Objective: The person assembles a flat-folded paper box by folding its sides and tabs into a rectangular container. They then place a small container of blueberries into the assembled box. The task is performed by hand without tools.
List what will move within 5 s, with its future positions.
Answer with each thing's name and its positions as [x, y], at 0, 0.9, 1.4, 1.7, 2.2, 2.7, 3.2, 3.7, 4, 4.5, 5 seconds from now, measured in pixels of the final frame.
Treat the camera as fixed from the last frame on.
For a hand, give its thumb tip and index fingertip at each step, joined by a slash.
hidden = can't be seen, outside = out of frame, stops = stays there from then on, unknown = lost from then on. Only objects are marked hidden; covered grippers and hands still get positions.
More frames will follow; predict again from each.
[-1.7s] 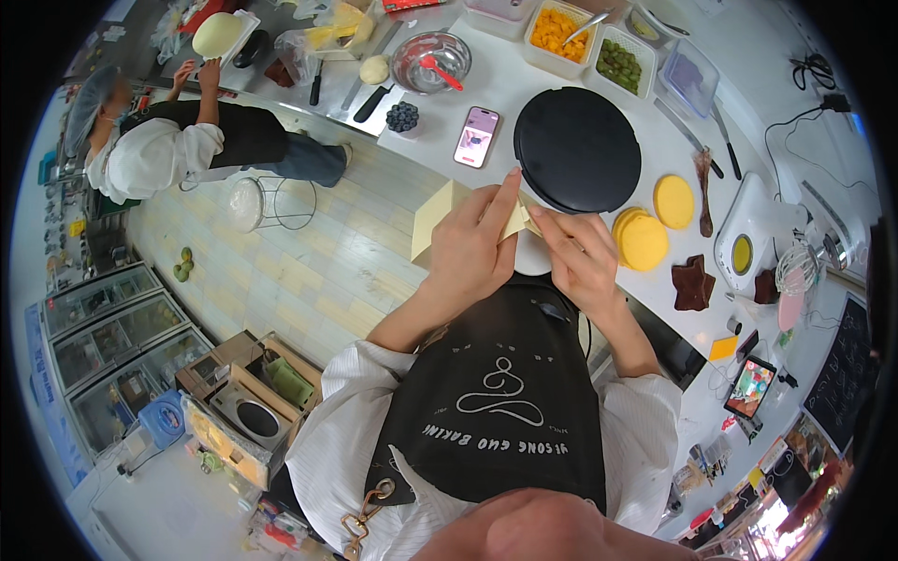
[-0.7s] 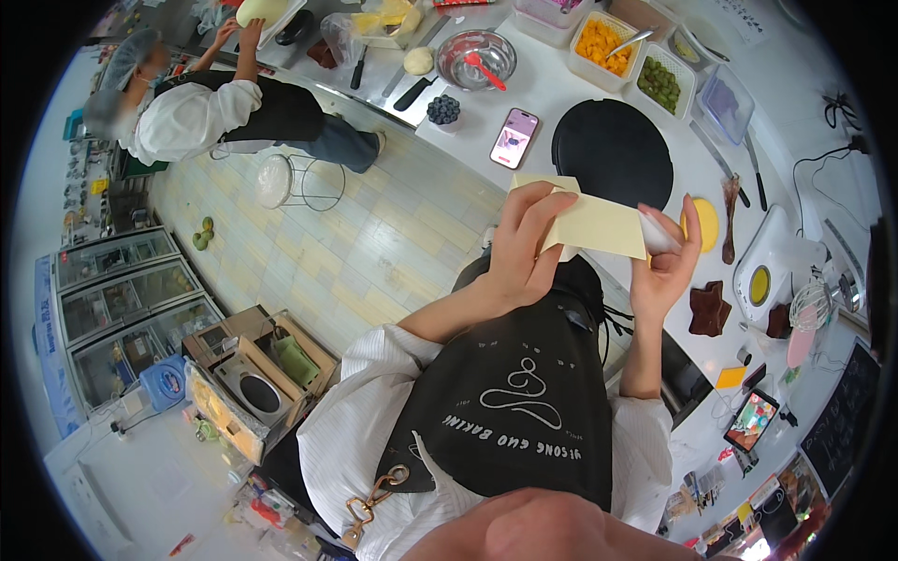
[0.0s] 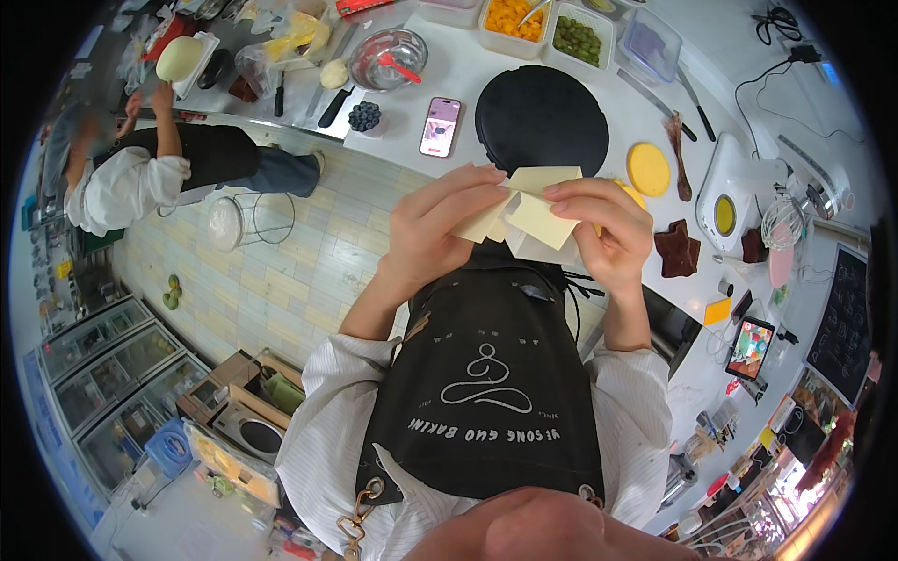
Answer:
pale yellow paper box: [530, 213] [509, 229] [515, 221] [508, 226] [496, 233] [492, 218] [492, 215] [485, 167] [471, 192] [361, 247] [270, 191]
left hand: [480, 208]/[499, 185] [481, 236]/[499, 216] [497, 240]/[505, 218] [508, 255]/[513, 219] [493, 233]/[500, 205] [470, 210]/[476, 186] [475, 215]/[469, 163] [427, 153]/[418, 132] [394, 143]/[425, 137] [371, 281]/[376, 254] [302, 209]/[304, 200]
right hand: [572, 213]/[554, 205] [539, 243]/[526, 223] [537, 235]/[547, 238] [541, 231]/[548, 232] [527, 226]/[530, 219] [517, 213]/[517, 196] [526, 201]/[522, 188] [532, 165]/[539, 114] [513, 249]/[514, 186] [424, 259]/[401, 216] [367, 138]/[405, 97]

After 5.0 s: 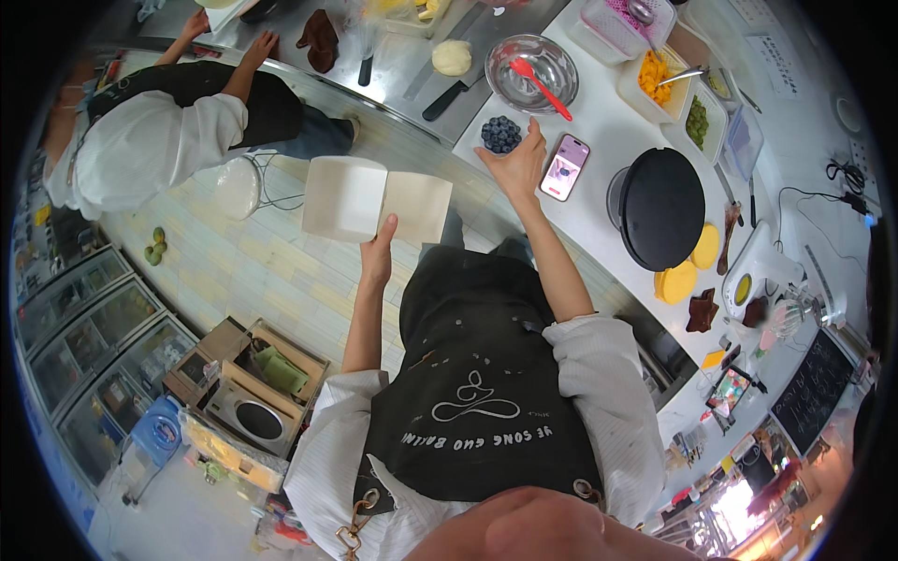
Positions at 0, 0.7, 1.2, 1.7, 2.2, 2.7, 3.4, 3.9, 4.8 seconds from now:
pale yellow paper box: [379, 202] [401, 137] [444, 141] [441, 139] [457, 146] [459, 143] [471, 127] stops
small cup of blueberries: [501, 136] [530, 150] [499, 146] [476, 144] [487, 148] [491, 145] [491, 143] [491, 143] [482, 151]
left hand: [391, 217]/[384, 200] [423, 166]/[423, 155] [473, 182]/[472, 164] [475, 185]/[468, 165] [479, 191]/[470, 169] [477, 186]/[470, 164] [445, 163]/[441, 146] [496, 246]/[506, 244] [475, 185]/[446, 135]
right hand: [479, 150]/[533, 119] [514, 167]/[557, 135] [483, 166]/[526, 133] [472, 164]/[497, 129] [475, 164]/[508, 137] [489, 166]/[522, 135] [515, 200]/[523, 178] [473, 259]/[443, 203] [526, 189]/[526, 172]

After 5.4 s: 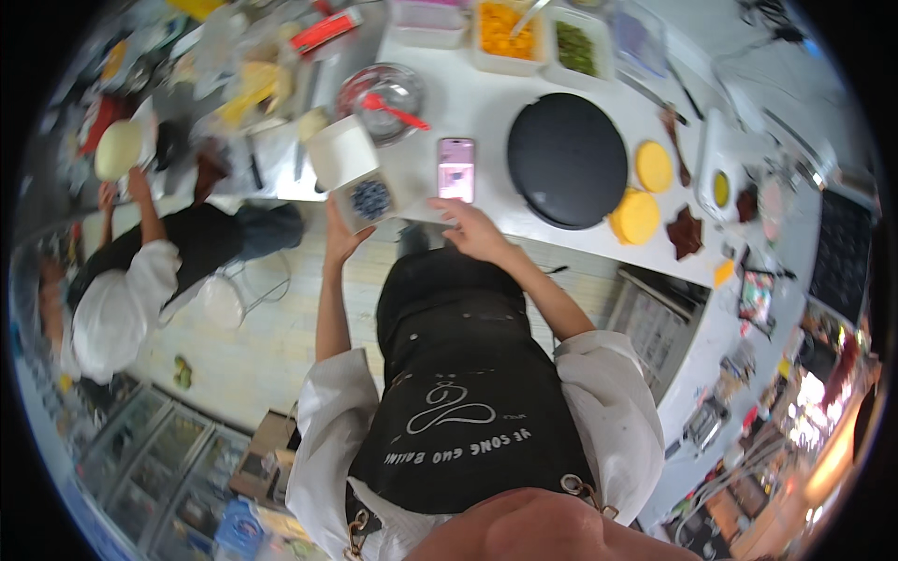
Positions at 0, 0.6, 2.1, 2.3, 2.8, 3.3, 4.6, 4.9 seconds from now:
pale yellow paper box: [354, 174] [345, 223] [333, 313] [332, 312] [362, 311] [428, 298] [300, 384] [268, 411]
small cup of blueberries: [370, 198] [368, 247] hidden hidden hidden hidden hidden hidden
left hand: [378, 229]/[339, 187] [387, 280]/[330, 220] [338, 262]/[372, 225] [330, 261]/[368, 220] [345, 278]/[386, 221] [407, 280]/[401, 233] [315, 375]/[311, 339] [291, 403]/[287, 370]
right hand: [444, 237]/[430, 205] [410, 263]/[380, 184] [425, 281]/[361, 237] [439, 267]/[372, 263] [403, 262]/[387, 200] [447, 259]/[431, 204] [500, 318]/[503, 307] [429, 256]/[425, 252]

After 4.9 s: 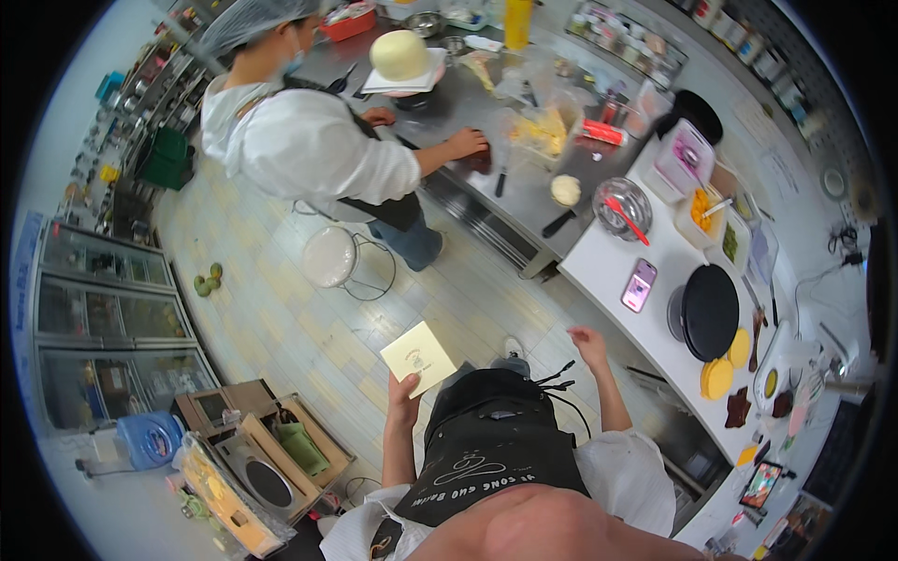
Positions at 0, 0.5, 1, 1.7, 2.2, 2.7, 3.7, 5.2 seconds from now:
pale yellow paper box: [418, 359] [290, 341] [211, 269] [239, 132] [314, 72] stops
left hand: [411, 375]/[411, 347] [276, 354]/[281, 336] [211, 285]/[199, 263] [232, 145]/[232, 115] [304, 80]/[309, 59] stops
right hand: [569, 339]/[567, 335] [293, 358]/[255, 315] [209, 274]/[190, 247] [228, 140]/[230, 113] [303, 77]/[310, 56] [481, 11]/[484, 8] [503, 24]/[505, 28] [497, 29]/[499, 33]

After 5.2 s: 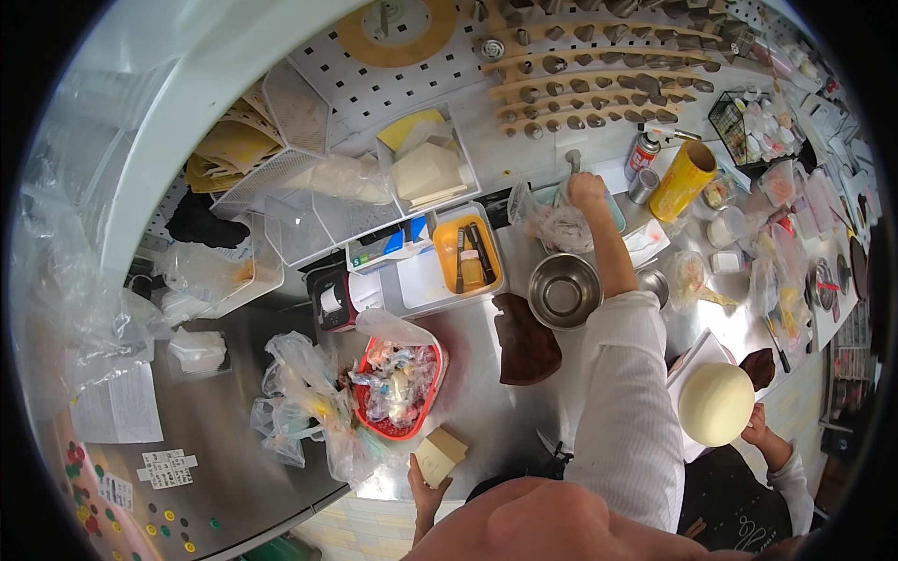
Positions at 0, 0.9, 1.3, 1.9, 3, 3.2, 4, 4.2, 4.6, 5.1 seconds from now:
pale yellow paper box: [439, 456] [440, 457] [440, 456] [440, 456] [425, 463] [425, 463] [425, 463] [425, 463] [438, 448] [424, 443]
small gold decorative tag: hidden hidden hidden [577, 175] [462, 445] [419, 496] [398, 513] [424, 485] [465, 438] [447, 429]
left hand: [451, 482]/[410, 457] [452, 482]/[411, 458] [451, 482]/[411, 457] [451, 482]/[413, 455] [399, 488]/[387, 479] [411, 518]/[414, 505] [401, 516]/[395, 513] [408, 501]/[399, 492] [445, 466]/[437, 446] [402, 446]/[381, 426]
right hand: [572, 188]/[573, 189] [564, 186]/[566, 186] [569, 181]/[570, 177] [583, 172]/[581, 168] [472, 440]/[467, 436] [434, 497]/[427, 489] [407, 519]/[402, 509] [430, 484]/[428, 481] [472, 441]/[473, 436] [455, 429]/[454, 423]

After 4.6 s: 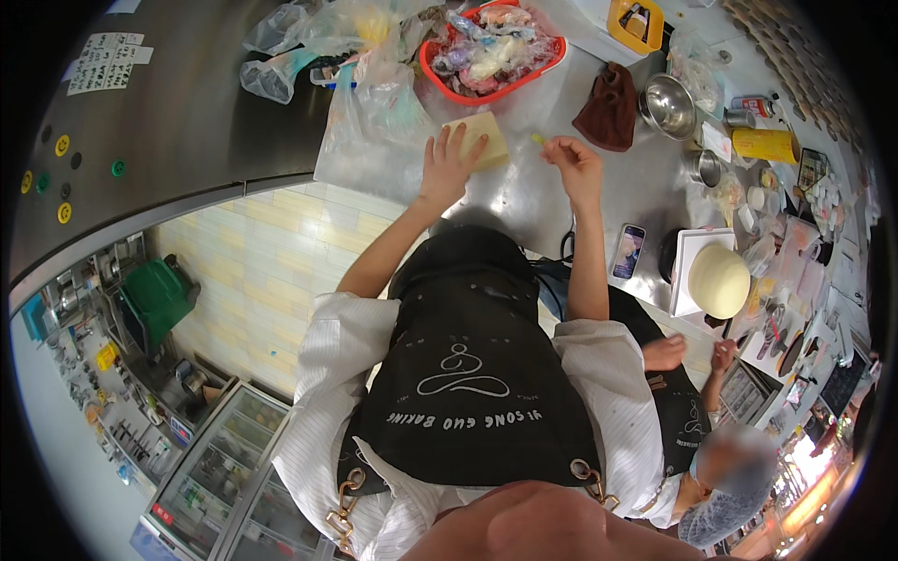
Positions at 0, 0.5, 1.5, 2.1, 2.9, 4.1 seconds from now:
pale yellow paper box: [477, 143] [473, 126] stops
small gold decorative tag: [539, 139] [504, 127] [482, 133] stops
left hand: [463, 170]/[482, 138] [449, 114]/[432, 85] [448, 101]/[439, 92] [447, 102]/[438, 92] [446, 102]/[437, 93] [452, 97]/[444, 90]
right hand: [547, 144]/[545, 142] [515, 131]/[517, 125] [492, 133]/[490, 130] [492, 134]/[491, 133] [492, 132]/[490, 131] [493, 136]/[498, 131]

